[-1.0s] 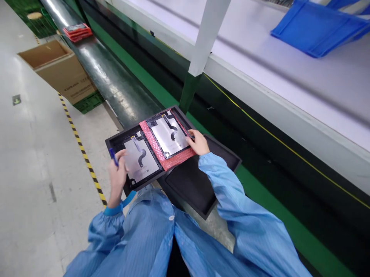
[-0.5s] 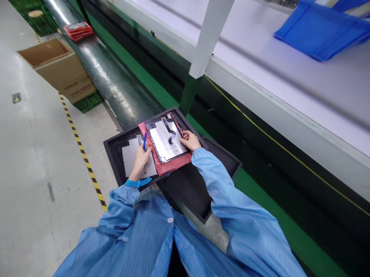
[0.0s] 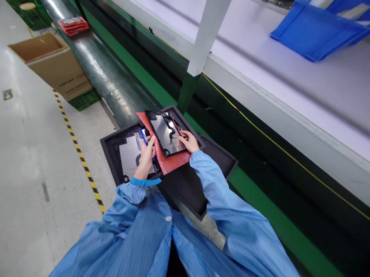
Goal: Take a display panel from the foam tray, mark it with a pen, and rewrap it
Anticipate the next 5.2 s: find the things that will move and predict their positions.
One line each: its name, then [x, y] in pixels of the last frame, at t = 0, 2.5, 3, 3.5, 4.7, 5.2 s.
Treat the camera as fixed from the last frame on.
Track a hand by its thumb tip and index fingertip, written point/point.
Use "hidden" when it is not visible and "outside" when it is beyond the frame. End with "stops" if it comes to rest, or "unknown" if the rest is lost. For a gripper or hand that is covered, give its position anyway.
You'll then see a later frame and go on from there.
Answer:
display panel with ribbon cable: [166, 133] [216, 204] [218, 201] [201, 207] [250, 250] [242, 260]
pink bubble wrap sleeve: [165, 154] [234, 191] [240, 189] [234, 211] [226, 213] [207, 188]
blue marker pen: [144, 138] [184, 180] [183, 179] [178, 178] [222, 212] [189, 190]
left hand: [155, 136]/[153, 139] [192, 208]/[182, 190] [191, 206]/[181, 192] [188, 199]/[183, 185] [222, 233]/[216, 212] [193, 197]/[191, 197]

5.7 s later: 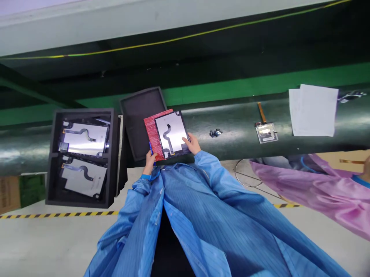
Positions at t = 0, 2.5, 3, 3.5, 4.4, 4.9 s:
display panel with ribbon cable: [172, 135] [227, 119] [218, 119] [222, 117] [213, 117] [209, 117]
pink bubble wrap sleeve: hidden [162, 138] [161, 137] [160, 135] [158, 134] [157, 132]
right hand: [181, 137]/[182, 136] [177, 127]/[172, 129] [176, 128]/[162, 134] [191, 130]/[193, 133] [179, 134]/[180, 134] [169, 130]/[161, 138]

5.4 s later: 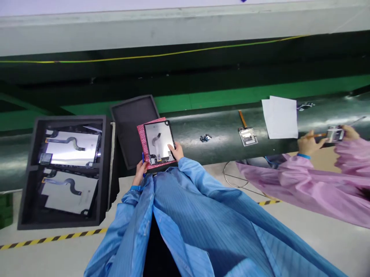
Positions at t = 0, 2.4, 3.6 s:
display panel with ribbon cable: [160, 142] [169, 141] [186, 141]
pink bubble wrap sleeve: [153, 143] [171, 141] [158, 136]
blue marker pen: [143, 158] [135, 145] [62, 228]
left hand: [148, 160]/[147, 162] [146, 150]/[145, 145] [68, 216]/[67, 220]
right hand: [169, 144]/[170, 144] [187, 116]/[191, 106] [102, 122]/[104, 119]

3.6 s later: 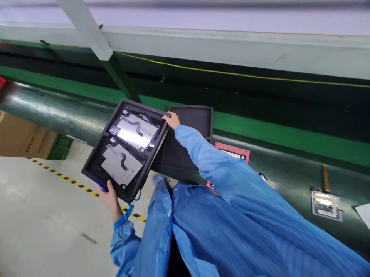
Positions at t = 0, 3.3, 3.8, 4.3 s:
blue marker pen: [103, 187] hidden [216, 195] [262, 221]
black foam tray of panels: [127, 148] [96, 143] hidden hidden
right hand: [163, 117]/[164, 114] [150, 148]/[148, 147] [216, 196]/[206, 192] [272, 225]/[252, 211]

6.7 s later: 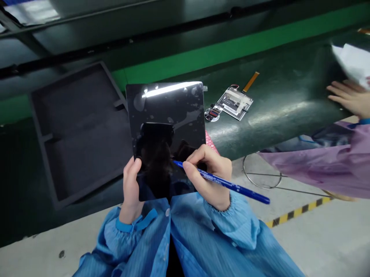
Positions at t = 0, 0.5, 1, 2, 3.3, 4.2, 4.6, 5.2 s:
display panel with ribbon cable: [166, 141] hidden hidden [182, 148] [182, 144] stops
blue marker pen: [221, 182] [221, 165] [266, 189] [215, 167] [226, 165] [227, 166] stops
right hand: [183, 161]/[190, 168] [209, 149]/[204, 148] [249, 158]/[240, 164] [189, 150]/[197, 160] [201, 148]/[208, 161] [201, 150]/[209, 162] [202, 151]/[210, 163] [206, 148]/[212, 162]

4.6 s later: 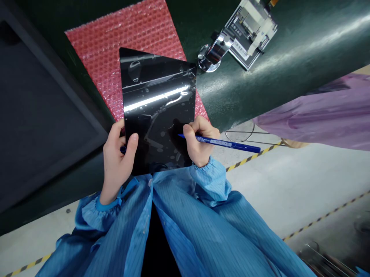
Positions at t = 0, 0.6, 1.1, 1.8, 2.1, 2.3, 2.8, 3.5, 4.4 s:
display panel with ribbon cable: [158, 113] [158, 113] [158, 112] [158, 112] [158, 112] [158, 113] [161, 125] stops
blue marker pen: [220, 143] [222, 143] [221, 143] [222, 144] [225, 140] [235, 138] [260, 179] [231, 195] [224, 213]
blue pen cap: [123, 149] [123, 150] [123, 149] [123, 150] [123, 150] [123, 150] [133, 158] [152, 173] [176, 215]
right hand: [187, 123]/[196, 138] [193, 119]/[200, 137] [191, 120]/[197, 137] [190, 123]/[197, 139] [193, 122]/[201, 138] [207, 118]/[213, 135] [265, 154]/[234, 155] [214, 171]/[200, 180] [195, 211]/[191, 211]

